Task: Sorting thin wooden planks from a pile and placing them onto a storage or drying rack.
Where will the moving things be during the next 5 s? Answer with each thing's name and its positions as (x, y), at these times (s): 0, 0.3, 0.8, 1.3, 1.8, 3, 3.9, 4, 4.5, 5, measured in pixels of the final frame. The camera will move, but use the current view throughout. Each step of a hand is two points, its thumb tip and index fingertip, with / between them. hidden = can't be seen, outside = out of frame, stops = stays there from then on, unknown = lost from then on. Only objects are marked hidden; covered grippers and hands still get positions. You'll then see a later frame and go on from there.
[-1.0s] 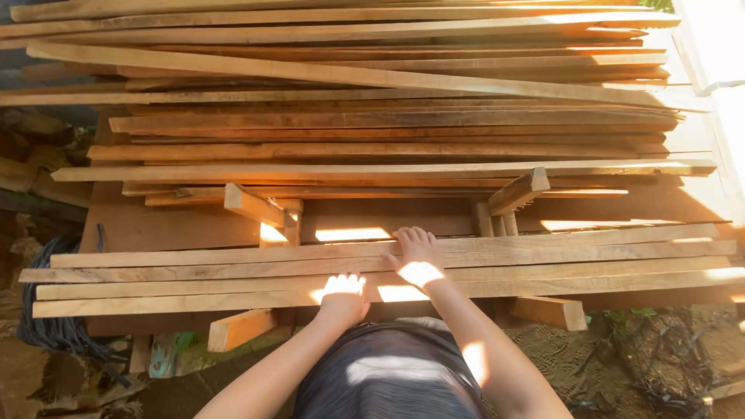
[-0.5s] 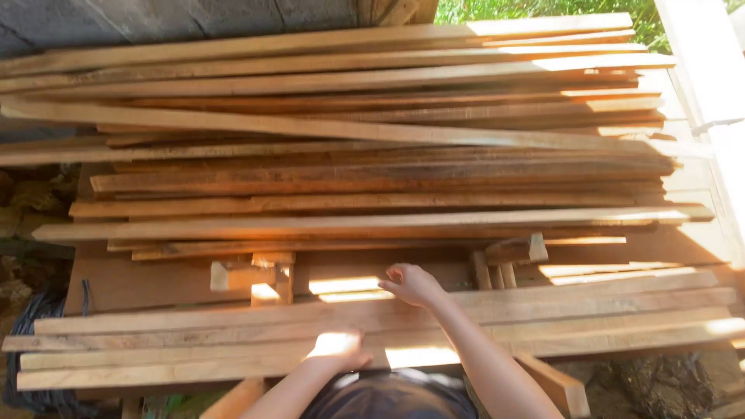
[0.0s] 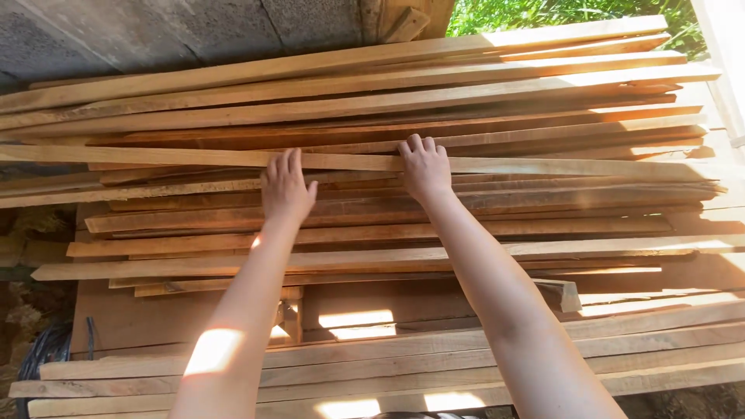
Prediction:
pale yellowish wooden plank with tapered end: (361, 162) (359, 180) (388, 329) (390, 373) stops
left hand: (315, 185)/(300, 155) (293, 196)/(290, 178) (323, 354)/(303, 331) (350, 383)/(337, 361) (355, 398)/(341, 370) (367, 402)/(357, 366) (362, 410)/(359, 366) (364, 409)/(360, 367) (380, 405)/(365, 372) (377, 379)/(366, 369)
right hand: (403, 177)/(405, 151) (415, 191)/(422, 169) (434, 333)/(456, 312) (435, 379)/(439, 356) (431, 388)/(434, 368) (418, 388)/(422, 364) (413, 385)/(418, 369) (411, 384)/(419, 370) (410, 380)/(415, 370) (403, 378)/(413, 374)

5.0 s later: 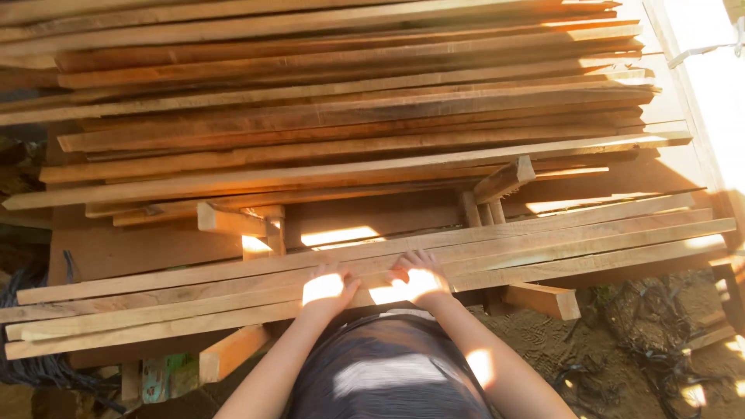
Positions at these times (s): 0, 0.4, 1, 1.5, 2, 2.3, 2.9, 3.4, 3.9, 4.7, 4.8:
light tan wooden plank with pointed end: (355, 171) (355, 171) (355, 171) (355, 171) (355, 171) (355, 171) (344, 158) (345, 114) (367, 219) (368, 262) (368, 259)
left hand: (360, 280)/(350, 276) (357, 293)/(350, 276) (356, 291)/(352, 269) (363, 303)/(354, 272) (365, 307)/(358, 268) (366, 300)/(355, 264) (321, 195)/(306, 171) (291, 152)/(292, 130) (311, 262)/(305, 238) (338, 275)/(333, 257) (338, 275)/(333, 258)
right hand: (384, 275)/(394, 273) (380, 284)/(391, 275) (388, 285)/(390, 271) (387, 283)/(388, 274) (372, 256)/(387, 238) (368, 252)/(390, 242) (377, 182)/(381, 157) (403, 141)/(401, 116) (424, 227)/(426, 204) (421, 263)/(425, 245) (420, 263)/(425, 246)

